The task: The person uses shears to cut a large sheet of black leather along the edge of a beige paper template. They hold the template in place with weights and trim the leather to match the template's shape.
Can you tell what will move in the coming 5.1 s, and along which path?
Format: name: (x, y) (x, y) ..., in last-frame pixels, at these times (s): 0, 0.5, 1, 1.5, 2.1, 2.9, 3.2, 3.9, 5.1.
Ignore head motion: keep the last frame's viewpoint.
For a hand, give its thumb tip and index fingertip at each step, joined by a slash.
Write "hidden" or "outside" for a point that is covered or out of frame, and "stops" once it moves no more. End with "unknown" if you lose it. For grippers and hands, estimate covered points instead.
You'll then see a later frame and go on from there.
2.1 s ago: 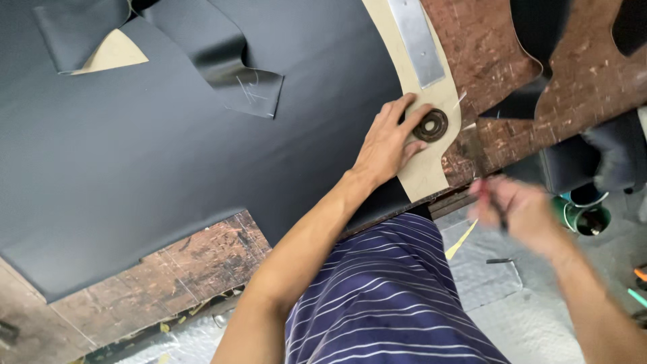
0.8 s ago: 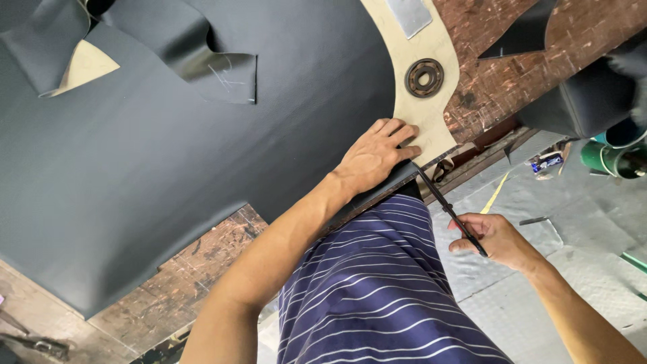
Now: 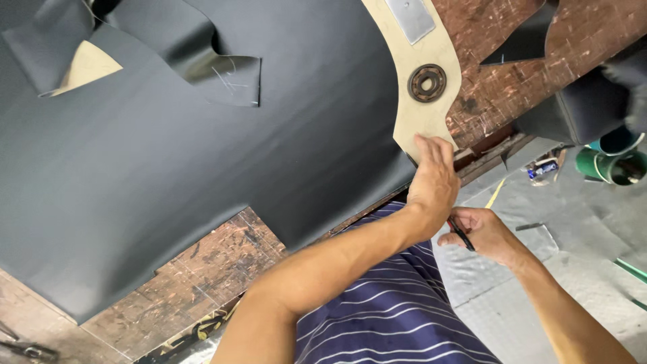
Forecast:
shears with red and black handles: (457, 231) (454, 236) (452, 232) (409, 244) (402, 188) (420, 157) (423, 153) (424, 145) (431, 105)
left hand: (436, 192)/(432, 167) (437, 228)/(431, 175) (440, 232)/(430, 174) (448, 183)/(448, 158) (451, 181)/(453, 162) (457, 185)/(455, 165) (458, 186)/(458, 167) (473, 118)/(476, 74) (478, 119)/(469, 100)
right hand: (440, 241)/(444, 230) (434, 239)/(431, 227) (433, 234)/(434, 226) (398, 237)/(402, 224) (394, 222)/(396, 212) (397, 199)/(401, 189) (405, 195)/(407, 185) (410, 198)/(419, 181) (437, 166)/(438, 148)

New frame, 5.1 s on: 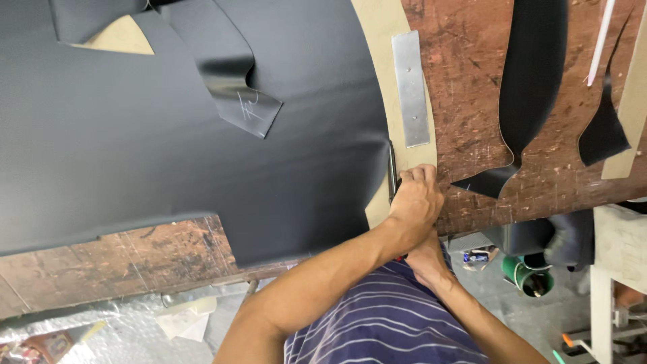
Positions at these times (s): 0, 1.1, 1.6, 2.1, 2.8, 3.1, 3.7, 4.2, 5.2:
shears with red and black handles: (392, 182) (396, 189) (401, 187) (406, 176) (413, 162) (413, 161) (415, 143) (416, 125) (407, 113)
left hand: (427, 206)/(421, 188) (441, 163)/(434, 134) (447, 172)/(442, 148) (456, 167)/(450, 147) (467, 120)/(458, 90) (466, 127)/(461, 99) (467, 120)/(455, 94) (466, 119)/(456, 96) (358, 34)/(379, 11)
right hand: (392, 236)/(394, 219) (390, 239)/(390, 234) (395, 226)/(394, 217) (397, 219)/(401, 202) (403, 210)/(406, 198) (403, 200)/(404, 191) (412, 175)/(408, 173) (406, 166)/(404, 157) (398, 150)/(400, 146)

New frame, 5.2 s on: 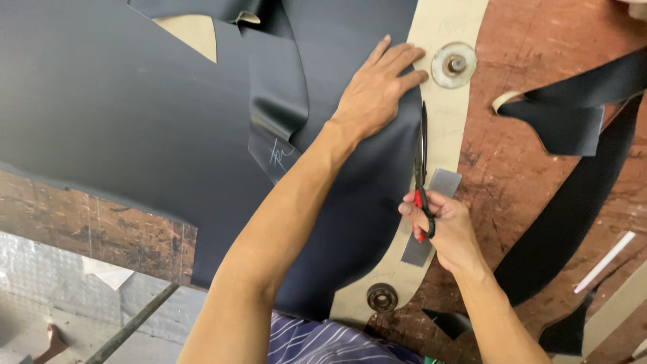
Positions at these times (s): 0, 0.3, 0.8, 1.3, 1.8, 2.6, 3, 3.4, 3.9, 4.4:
shears with red and black handles: (422, 174) (424, 165) (425, 156) (427, 150) (428, 147) (429, 142) (456, 171) (457, 172) (449, 158) (404, 126)
left hand: (399, 87)/(424, 74) (393, 88)/(421, 78) (387, 86)/(414, 75) (379, 79)/(413, 65) (377, 76)/(414, 64) (388, 60)/(416, 39) (484, 86)/(459, 56) (475, 92)/(465, 57) (479, 85)/(469, 43) (470, 101)/(465, 47)
right hand: (403, 206)/(406, 201) (408, 201)/(408, 196) (416, 195)/(416, 189) (418, 187)/(418, 179) (424, 187)/(423, 179) (428, 180)/(426, 174) (439, 179)/(436, 174) (438, 177)/(434, 167) (439, 175)/(434, 169) (387, 154)/(401, 163)

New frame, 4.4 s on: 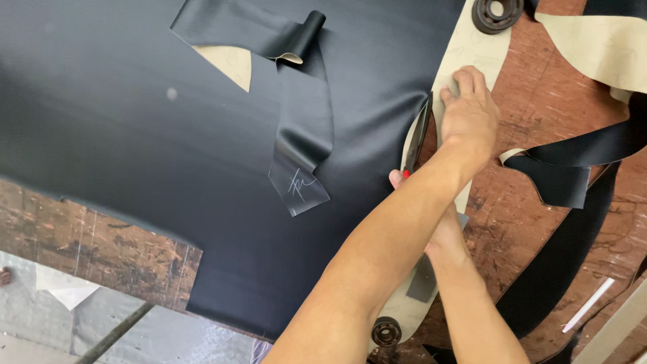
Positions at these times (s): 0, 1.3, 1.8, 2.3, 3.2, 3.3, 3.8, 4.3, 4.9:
shears with red and black handles: (414, 152) (423, 150) (425, 139) (440, 120) (443, 83) (447, 81) (462, 70) (483, 26) outside
large dark ball bearing weight: (496, 11) (496, 11) (496, 11) (496, 11) outside outside outside outside outside
left hand: (469, 134)/(469, 85) (485, 120)/(480, 78) (494, 124)/(486, 87) (510, 114)/(497, 76) outside outside (556, 23)/outside (557, 3)/outside (551, 1)/outside
right hand: (395, 177)/(409, 187) (396, 174)/(407, 180) (400, 163)/(407, 173) (414, 139)/(420, 147) (415, 123)/(435, 129) (418, 118)/(441, 128) (436, 91)/(458, 117) (455, 46)/(475, 86) (463, 20)/(471, 51)

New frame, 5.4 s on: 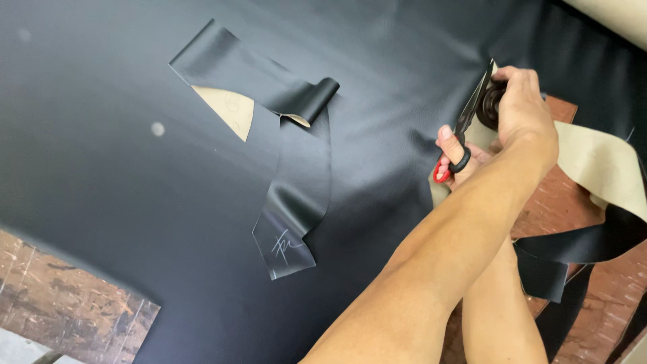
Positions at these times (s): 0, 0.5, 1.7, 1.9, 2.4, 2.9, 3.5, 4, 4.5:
shears with red and black handles: (464, 123) (467, 105) outside (356, 361) (290, 279) stops
curved black leather piece with beige backing: (305, 142) (305, 142) (29, 226) (31, 221) outside (110, 231) (165, 170) (141, 201) (87, 226)
large dark ball bearing weight: (495, 104) (511, 87) outside stops
left hand: (485, 142)/(511, 108) (508, 124)/(521, 87) (80, 302)/(56, 275) (39, 316)/(45, 282) outside (156, 106)/(153, 40) (166, 243)/(181, 199) (153, 189)/(161, 140) (82, 283)/(95, 232)
right hand: (444, 139)/(442, 157) (449, 158)/(439, 158) outside outside outside outside/(114, 342) (115, 339)/(121, 324) outside/(98, 361) outside/(136, 357)

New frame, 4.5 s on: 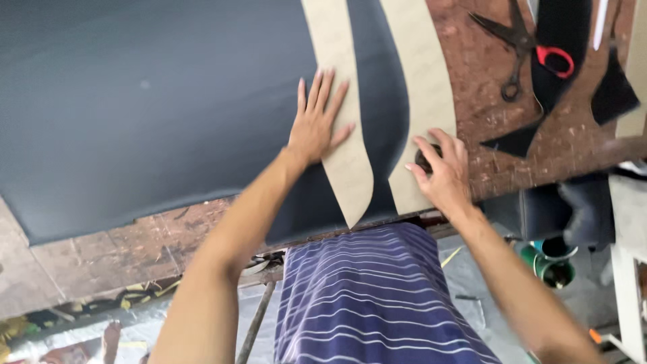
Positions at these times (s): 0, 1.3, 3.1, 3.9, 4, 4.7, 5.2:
small dark round bearing weight: (429, 158) (475, 124) (475, 124) (452, 132) (398, 143) (328, 144) (328, 144)
left hand: (352, 124)/(342, 80) (338, 15)/outside unknown
right hand: (410, 170)/(416, 145) (366, 180)/(382, 144) (373, 183)/(399, 142) (430, 134)/(449, 117) (392, 147)/(404, 128) outside outside

